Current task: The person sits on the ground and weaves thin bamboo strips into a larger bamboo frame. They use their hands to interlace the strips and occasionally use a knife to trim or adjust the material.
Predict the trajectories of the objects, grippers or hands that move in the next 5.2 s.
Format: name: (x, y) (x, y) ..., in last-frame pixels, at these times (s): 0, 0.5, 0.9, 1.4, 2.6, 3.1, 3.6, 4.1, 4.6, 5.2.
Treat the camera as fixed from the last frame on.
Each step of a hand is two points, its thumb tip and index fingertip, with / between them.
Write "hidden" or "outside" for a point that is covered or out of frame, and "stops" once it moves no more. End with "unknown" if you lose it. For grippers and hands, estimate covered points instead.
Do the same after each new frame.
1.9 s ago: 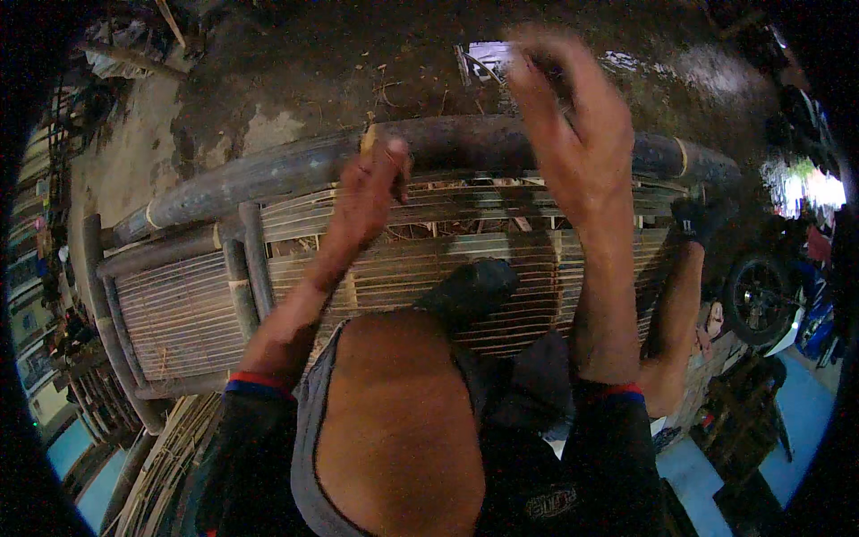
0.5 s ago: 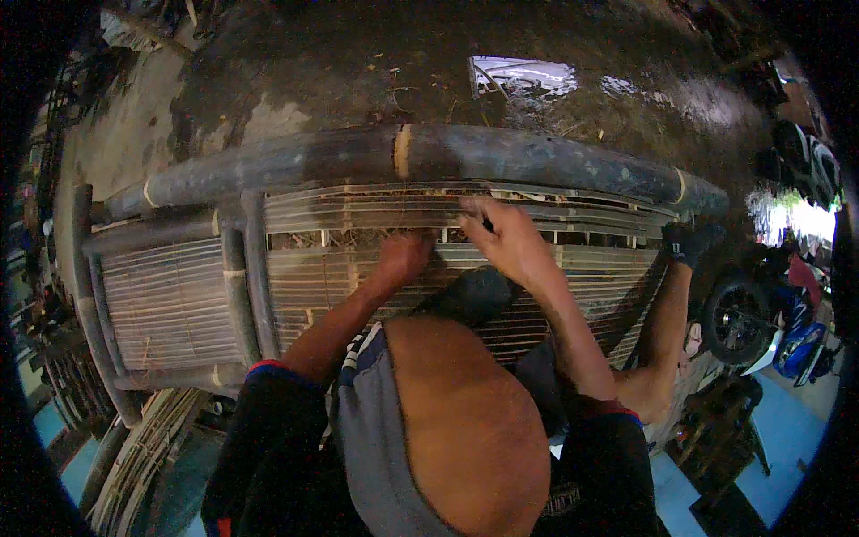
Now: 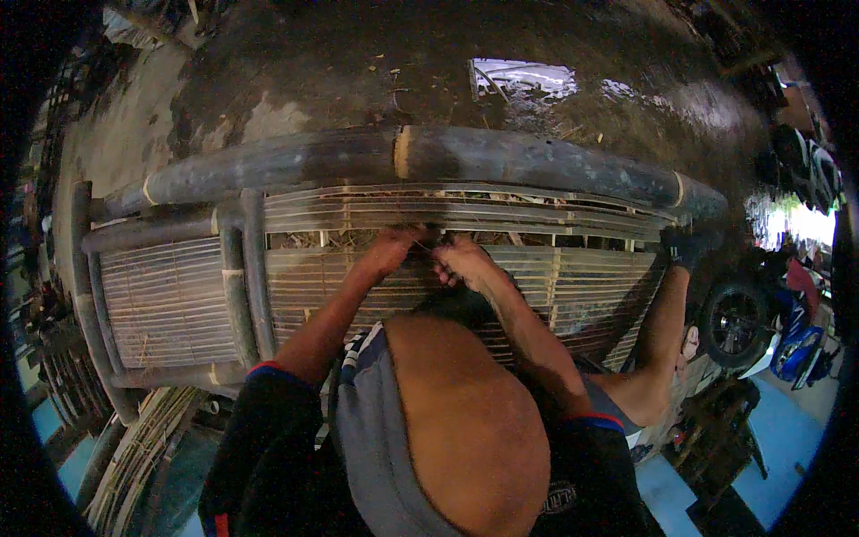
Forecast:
thin tan binding strip: (425, 247) (444, 236) (452, 238) (450, 241) (444, 258) (442, 252) (461, 263) (449, 276) (464, 275) (452, 221)
left hand: (420, 231)/(424, 238) (448, 228)/(443, 230) (442, 237)/(434, 226) (444, 241)/(440, 237) (434, 269)/(433, 263) (429, 267)/(424, 259) (448, 263)/(448, 251) (432, 268)/(433, 259) (432, 247)/(428, 239) (432, 256)/(429, 245)
right hand: (433, 248)/(436, 255) (441, 234)/(436, 244) (476, 255)/(479, 243) (457, 243)/(456, 248) (461, 280)/(457, 273) (455, 256)/(454, 246) (479, 263)/(475, 265) (462, 284)/(466, 290) (492, 286)/(485, 283) (465, 251)/(472, 272)

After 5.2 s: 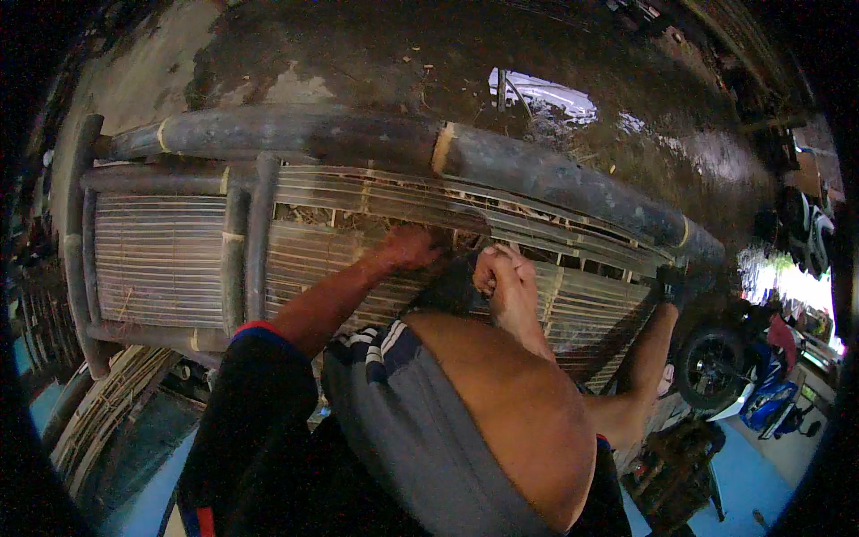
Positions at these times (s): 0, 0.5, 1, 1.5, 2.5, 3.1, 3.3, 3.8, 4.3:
thin tan binding strip: (472, 223) (486, 274) (480, 247) hidden hidden hidden hidden hidden hidden
left hand: (442, 254)/(440, 243) (480, 279)/(471, 276) (437, 280)/(445, 258) (311, 304)/(308, 275) (316, 306)/(308, 274) (312, 305)/(307, 276) (320, 304)/(316, 276) (316, 304)/(311, 274) (336, 239)/(338, 224)
right hand: (488, 255)/(490, 276) (501, 269)/(492, 279) (521, 237)/(517, 237) (531, 143)/(551, 152) (545, 145)/(564, 146) (537, 154)/(557, 147) (564, 154)/(579, 149) (364, 251)/(372, 220) (358, 258)/(366, 239)

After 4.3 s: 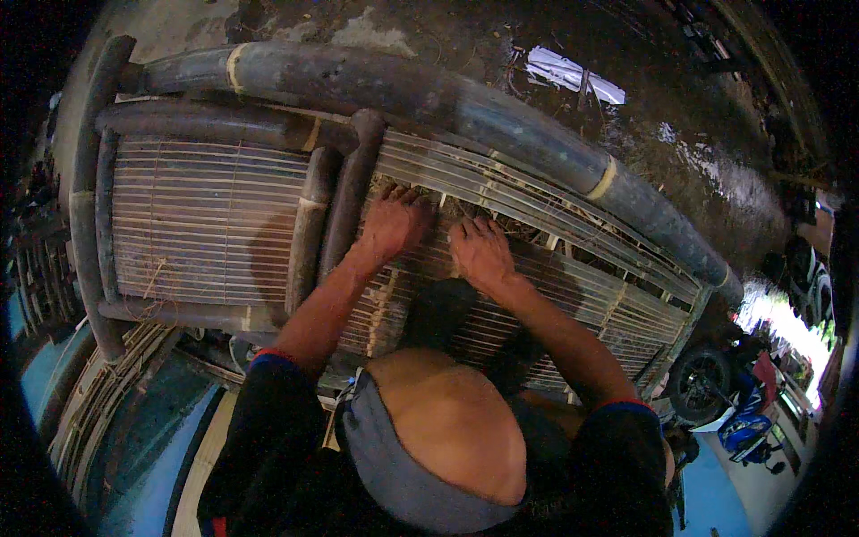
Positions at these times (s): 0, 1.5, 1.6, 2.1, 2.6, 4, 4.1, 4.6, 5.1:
thin tan binding strip: hidden (505, 269) (518, 271) (517, 279) (520, 237) (479, 215) (498, 220) (532, 237) (336, 114)
left hand: (424, 221)/(424, 204) (442, 229)/(425, 193) (464, 241)/(454, 205) (517, 231)/(516, 207) (484, 194)/(472, 196) (423, 229)/(410, 211) (435, 223)/(423, 205) (415, 209)/(412, 201) (429, 114)/(430, 151)
right hand: (450, 247)/(458, 227) (549, 312)/(560, 307) (565, 316)/(574, 310) (537, 318)/(543, 316) (575, 285)/(576, 280) (535, 220)/(528, 240) (563, 234)/(556, 257) (659, 278)/(650, 284) (473, 269)/(477, 215)

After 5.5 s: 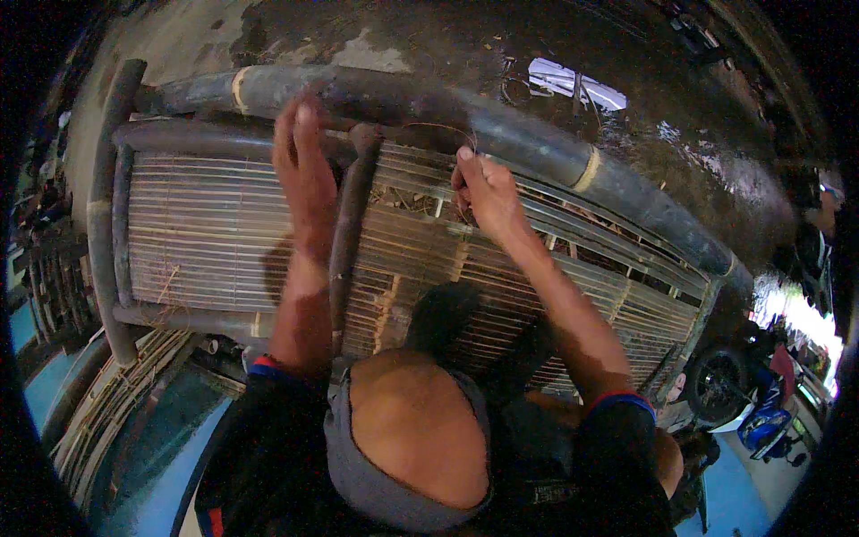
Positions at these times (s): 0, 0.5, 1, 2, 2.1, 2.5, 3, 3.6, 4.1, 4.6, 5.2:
thin tan binding strip: (443, 128) (416, 165) (432, 217) (450, 244) (451, 247) (448, 218) (435, 222) (468, 220) (465, 238) (463, 229) (460, 230)
left hand: (335, 118)/(343, 115) (416, 204)/(406, 208) (429, 206)/(417, 205) (436, 224)/(421, 216) (438, 224)/(423, 216) (438, 219)/(438, 213) (427, 245)/(426, 233) (447, 241)/(432, 211) (459, 264)/(457, 247) (436, 254)/(445, 234) (424, 211)/(408, 182)
right hand: (454, 159)/(452, 186) (411, 177)/(433, 146) (428, 215)/(432, 220) (471, 269)/(472, 260) (472, 279)/(474, 271) (448, 226)/(448, 227) (441, 231)/(448, 225) (486, 210)/(483, 213) (480, 228)/(471, 233) (488, 223)/(484, 235) (535, 245)/(542, 230)

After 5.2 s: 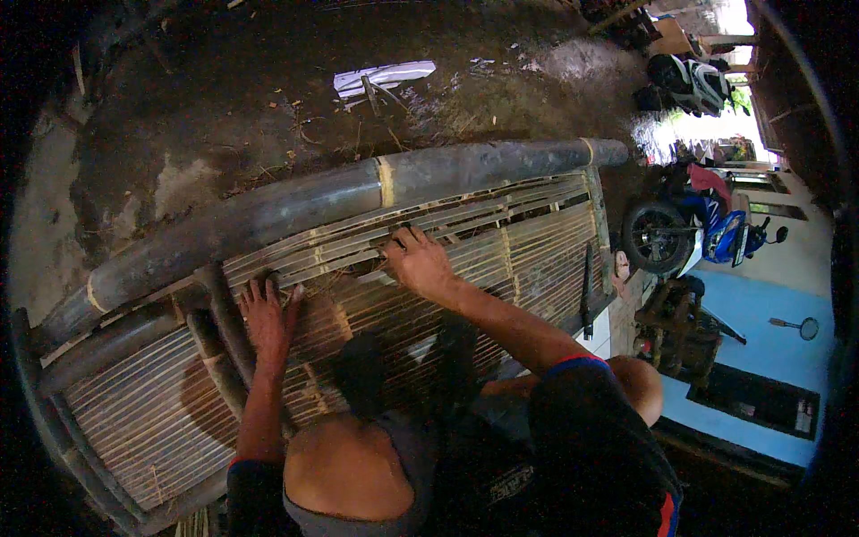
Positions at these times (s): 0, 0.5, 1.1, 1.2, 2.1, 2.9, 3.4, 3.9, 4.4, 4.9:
thin tan binding strip: (330, 290) (330, 290) (330, 290) (330, 290) (330, 290) (363, 268) (328, 288) (322, 298) (285, 290) (296, 285)
long flat bamboo slat: (400, 244) (395, 251) (399, 263) (397, 257) (395, 261) (378, 267) (378, 267) hidden hidden hidden
left hand: (292, 295)/(263, 281) (293, 292)/(261, 282) (294, 298)/(267, 286) (292, 296)/(268, 283) (299, 301)/(283, 290) (290, 299)/(280, 288) (296, 295)/(283, 288) (298, 297)/(288, 287) stops
right hand: (394, 263)/(391, 247) (388, 253)/(395, 248) (388, 260)/(393, 251) (386, 258)/(391, 250) (383, 260)/(388, 253) (403, 257)/(406, 252) (347, 280)/(356, 287) (355, 284)/(364, 296) (297, 258)/(304, 285) (266, 261)/(273, 287)

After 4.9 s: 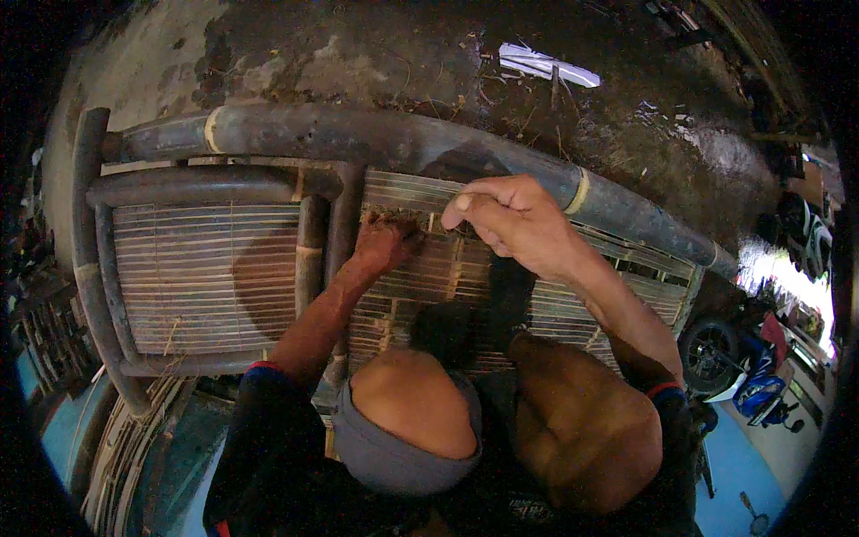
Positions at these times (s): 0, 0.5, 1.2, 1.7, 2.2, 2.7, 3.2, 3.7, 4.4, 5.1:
thin tan binding strip: (432, 226) (425, 190) (428, 224) (434, 229) (440, 228) (427, 223) (444, 232) (426, 243) (448, 250) (443, 253)
left hand: (417, 242)/(412, 226) (421, 228)/(411, 216) (430, 224)/(414, 219) (420, 234)/(408, 229) (438, 219)/(423, 218) (415, 218)/(416, 210) (432, 232)/(420, 224) (417, 247)/(419, 234) (432, 245)/(419, 219) (455, 275)/(454, 258)
right hand: (466, 205)/(453, 230) (460, 173)/(457, 176) (429, 230)/(428, 233) (437, 236)/(446, 238) (430, 227)/(431, 232) (424, 232)/(426, 240) (455, 246)/(458, 246) (432, 245)/(430, 242) (463, 258)/(473, 267) (443, 247)/(440, 260)

